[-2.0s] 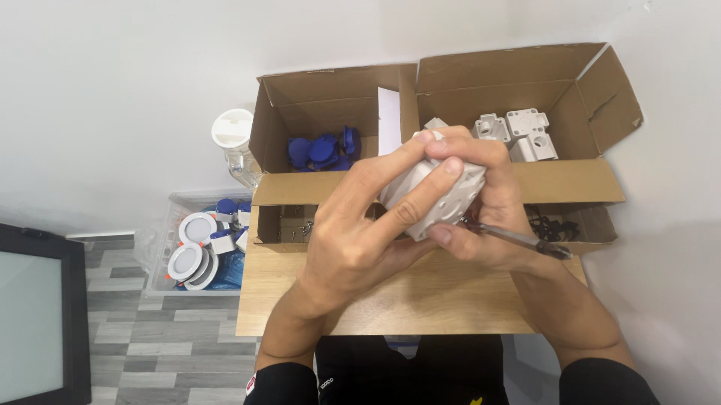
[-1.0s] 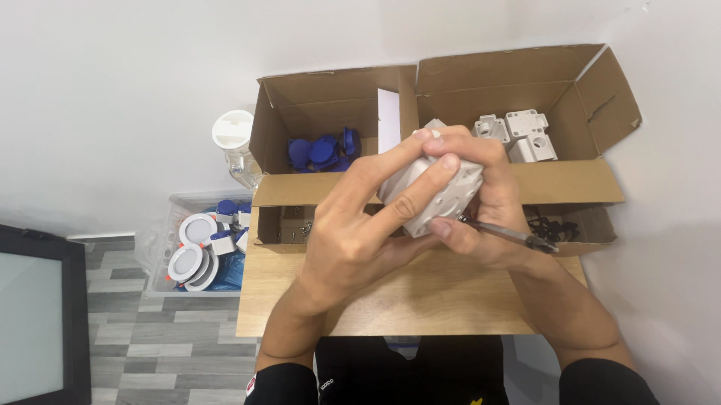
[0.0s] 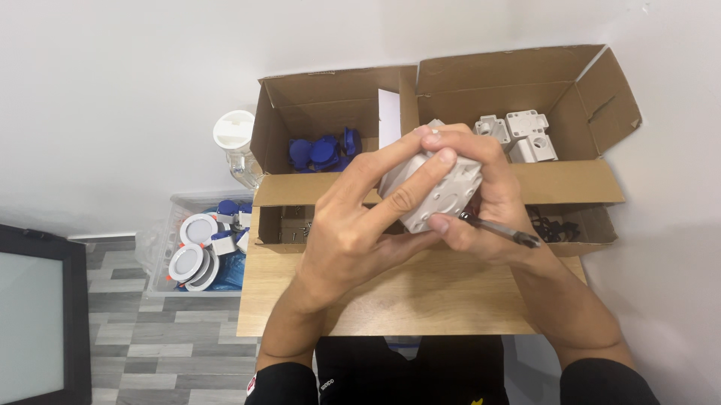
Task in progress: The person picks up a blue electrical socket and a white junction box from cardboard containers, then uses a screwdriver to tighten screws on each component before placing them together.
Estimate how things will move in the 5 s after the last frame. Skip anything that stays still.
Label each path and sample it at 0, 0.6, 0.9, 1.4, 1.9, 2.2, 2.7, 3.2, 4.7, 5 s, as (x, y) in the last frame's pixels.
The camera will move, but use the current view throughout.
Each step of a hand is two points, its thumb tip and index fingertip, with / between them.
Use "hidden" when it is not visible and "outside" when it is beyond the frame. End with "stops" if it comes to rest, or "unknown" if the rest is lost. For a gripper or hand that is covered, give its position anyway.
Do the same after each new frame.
white junction box: (435, 187) (435, 188) (435, 186) (402, 174) (398, 191) (405, 195) (415, 202) (423, 202) (432, 208) (432, 209)
orange-handled screwdriver: (475, 220) (476, 222) (490, 228) (602, 197) (538, 234) (527, 247) (528, 262) (523, 269) (495, 282) (496, 283)
left hand: (457, 214)/(449, 160) (458, 214)/(449, 161) (452, 219)/(431, 150) (442, 218)/(378, 141) (407, 218)/(387, 139) (409, 215)/(394, 162) (418, 227)/(397, 179) (418, 238)/(392, 184) (430, 239)/(406, 197) (432, 240)/(405, 197)
right hand: (434, 220)/(435, 145) (434, 220)/(435, 144) (442, 222)/(436, 128) (522, 151)/(501, 143) (463, 201)/(476, 189) (456, 213)/(473, 202) (465, 223)/(481, 215) (469, 228)/(487, 221) (444, 225)/(440, 250) (441, 232)/(440, 252)

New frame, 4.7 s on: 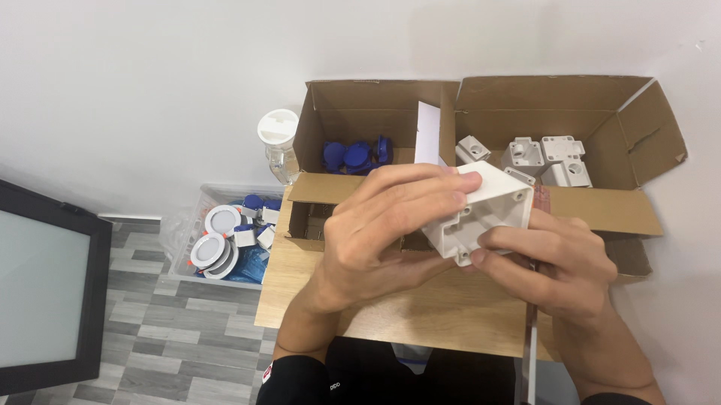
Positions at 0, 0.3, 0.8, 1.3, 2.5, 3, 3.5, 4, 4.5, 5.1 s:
orange-handled screwdriver: (533, 292) (534, 293) (533, 294) (532, 294) (528, 282) (527, 282) (527, 279) (524, 274) stops
left hand: (479, 240)/(463, 195) (480, 241)/(462, 196) (481, 243)/(463, 197) (481, 244)/(464, 195) (480, 236)/(482, 211) (477, 230)/(480, 211) (473, 225)/(479, 207) (477, 218)/(481, 200) stops
right hand: (484, 233)/(479, 256) (480, 239)/(479, 257) (484, 241)/(481, 258) (481, 240)/(481, 260) (462, 267)/(490, 228) (463, 267)/(490, 227) (458, 264)/(489, 218) (466, 249)/(487, 214) (458, 249)/(485, 212) (458, 250)/(477, 214)

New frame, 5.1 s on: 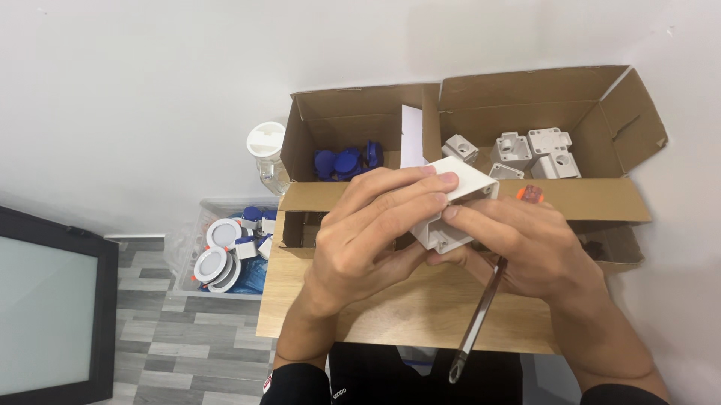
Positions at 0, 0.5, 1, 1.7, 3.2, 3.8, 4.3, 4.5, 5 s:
white junction box: (455, 204) (458, 208) (445, 204) (446, 207) (434, 204) (438, 205) (427, 197) (425, 196) (420, 207)
orange-handled screwdriver: (499, 268) (506, 272) (582, 262) (625, 191) (603, 204) (602, 212) (589, 208) (586, 209) (568, 218)
left hand: (447, 219)/(443, 198) (446, 218)/(448, 199) (441, 221)/(424, 178) (438, 236)/(417, 185) (445, 229)/(426, 185) (449, 230)/(433, 199) (477, 216)/(467, 217) (473, 217)/(468, 220) (480, 227)/(465, 247)
right hand: (440, 250)/(452, 214) (442, 250)/(452, 218) (498, 231)/(530, 243) (626, 202)/(588, 219) (603, 222)/(584, 223) (575, 229)/(558, 227) (525, 217)/(516, 210) (524, 217)/(514, 210) (521, 224)/(508, 216)

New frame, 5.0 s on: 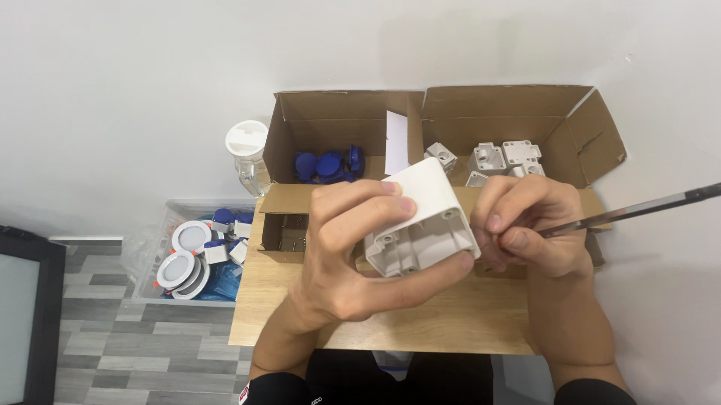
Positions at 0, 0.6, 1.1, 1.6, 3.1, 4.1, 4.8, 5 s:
white junction box: (422, 218) (433, 211) (469, 201) (475, 174) (447, 196) stops
orange-handled screwdriver: (554, 231) (521, 223) (564, 223) (560, 211) (519, 162) (454, 358) (570, 388) (570, 371)
left hand: (473, 237)/(463, 258) (453, 241)/(447, 244) (460, 220)/(455, 218) (451, 195)/(452, 190) (385, 198)/(368, 181) (315, 226)/(303, 207) (309, 222)/(296, 206) (297, 226)/(278, 207)
right hand: (510, 235)/(497, 227) (487, 228)/(470, 166) (501, 223)/(502, 166) (488, 202)/(503, 131) (476, 167)/(485, 152) (434, 369)/(415, 349) (549, 360)/(544, 360) (546, 351)/(544, 347)

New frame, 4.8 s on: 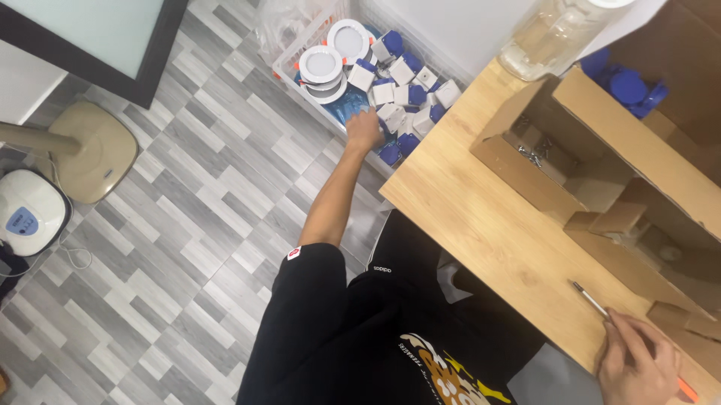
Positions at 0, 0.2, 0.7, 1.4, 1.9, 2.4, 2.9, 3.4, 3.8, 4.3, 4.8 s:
orange-handled screwdriver: (633, 341) (635, 328) (582, 280) (548, 252) stops
blue and white electrical socket: hidden (371, 116) (377, 217) (449, 261) (447, 247) (460, 248) stops
white threaded plastic cap: hidden hidden hidden (442, 257) (440, 248) (444, 247) (449, 247) (454, 246) hidden hidden hidden
left hand: (382, 133)/(372, 113) (379, 131)/(364, 107) (387, 232)/(380, 196) (450, 274)/(458, 253) (454, 255)/(455, 241) (453, 252)/(464, 250) (463, 259)/(470, 250) (466, 256)/(467, 242) (462, 251)/(471, 246) (454, 249)/(466, 255) (461, 257)/(472, 250)
right hand: (619, 312)/(615, 311) (616, 305)/(616, 300) (571, 271)/(571, 271) (445, 274)/(457, 239) (439, 264)/(453, 233) (445, 260)/(457, 233) (447, 260)/(462, 232) stops

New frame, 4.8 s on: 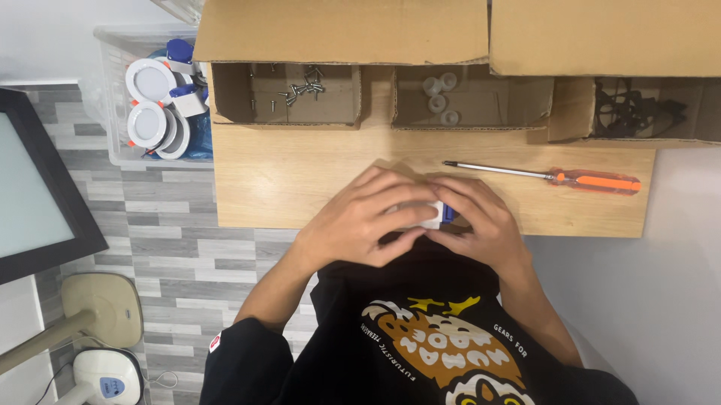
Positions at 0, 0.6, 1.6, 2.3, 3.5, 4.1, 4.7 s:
white threaded plastic cap: hidden (408, 200) (405, 166) (401, 167) (395, 160) (412, 100) (409, 119)
left hand: (426, 226)/(439, 214) (414, 211)/(405, 198) (401, 178)/(408, 154) (389, 168)/(404, 155) (405, 175)/(379, 153) (417, 130)/(418, 131) (436, 226)/(429, 202)
right hand: (416, 224)/(428, 186) (418, 223)/(429, 187) (416, 225)/(428, 187) (415, 226)/(426, 186) (416, 227)/(426, 187) (415, 227)/(425, 186) (483, 216)/(511, 185)

